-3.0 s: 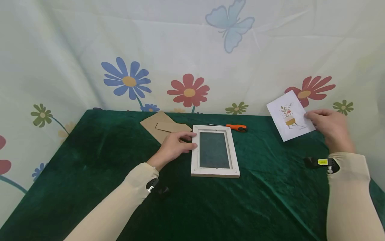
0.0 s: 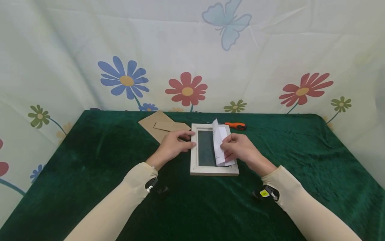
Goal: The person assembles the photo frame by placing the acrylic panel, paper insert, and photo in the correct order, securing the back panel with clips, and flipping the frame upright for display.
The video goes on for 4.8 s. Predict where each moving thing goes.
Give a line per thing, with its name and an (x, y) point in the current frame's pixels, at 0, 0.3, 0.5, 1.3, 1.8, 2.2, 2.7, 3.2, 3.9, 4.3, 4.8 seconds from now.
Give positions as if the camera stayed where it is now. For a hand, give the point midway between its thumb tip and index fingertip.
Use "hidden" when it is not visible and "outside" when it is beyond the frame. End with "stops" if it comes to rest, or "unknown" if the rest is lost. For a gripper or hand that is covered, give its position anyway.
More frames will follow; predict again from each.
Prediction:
white photo card with flower illustration: (221, 143) (220, 143) (218, 143) (218, 143) (216, 143) (214, 144) (211, 144) (212, 145) (213, 149) stops
right hand: (217, 145) (215, 145) (216, 145) (217, 144) (214, 143) (208, 143) (201, 146) (199, 147) (204, 143) (218, 131) (224, 131)

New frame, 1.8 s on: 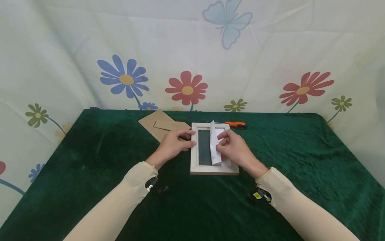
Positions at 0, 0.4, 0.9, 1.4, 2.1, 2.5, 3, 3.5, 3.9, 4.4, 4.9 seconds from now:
left hand: (191, 137) (191, 137) (192, 137) (191, 138) (192, 137) (191, 138) (191, 138) (191, 138) (191, 137) (187, 133) (172, 119)
right hand: (214, 142) (208, 143) (201, 146) (199, 146) (204, 142) (218, 130) (224, 130) stops

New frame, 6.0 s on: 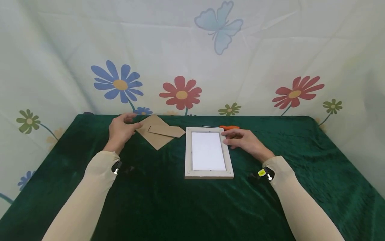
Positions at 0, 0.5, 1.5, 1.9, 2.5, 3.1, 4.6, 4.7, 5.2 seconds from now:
brown back panel with stand: (158, 131) (157, 131) (156, 130) (155, 125) (151, 121) (167, 123) (201, 133) (203, 133) (204, 137)
left hand: (137, 119) (136, 125) (134, 123) (130, 113) (128, 106) (145, 106) (179, 111) (181, 112) (184, 116)

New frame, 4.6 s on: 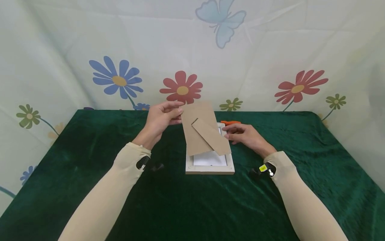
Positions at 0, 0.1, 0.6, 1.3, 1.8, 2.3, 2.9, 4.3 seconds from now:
brown back panel with stand: (202, 129) (204, 129) (205, 133) (207, 139) (208, 140) (209, 141) (209, 142) (208, 144)
left hand: (179, 107) (181, 107) (185, 111) (189, 116) (190, 117) (192, 118) (192, 120) (194, 126)

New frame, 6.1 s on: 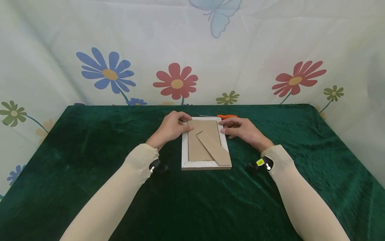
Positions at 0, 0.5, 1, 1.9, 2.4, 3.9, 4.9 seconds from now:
left hand: (189, 123) (189, 123) (189, 124) (191, 125) (195, 126) stops

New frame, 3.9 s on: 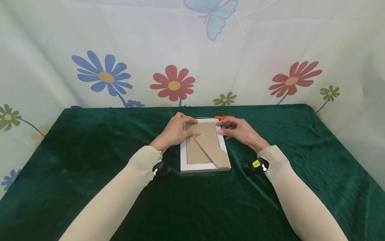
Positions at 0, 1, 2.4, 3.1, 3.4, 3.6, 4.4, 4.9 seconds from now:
left hand: (193, 128) (192, 127) (182, 128) stops
right hand: (213, 128) (213, 128) (213, 128) (213, 128) (218, 121) (223, 113) (216, 118) (218, 119)

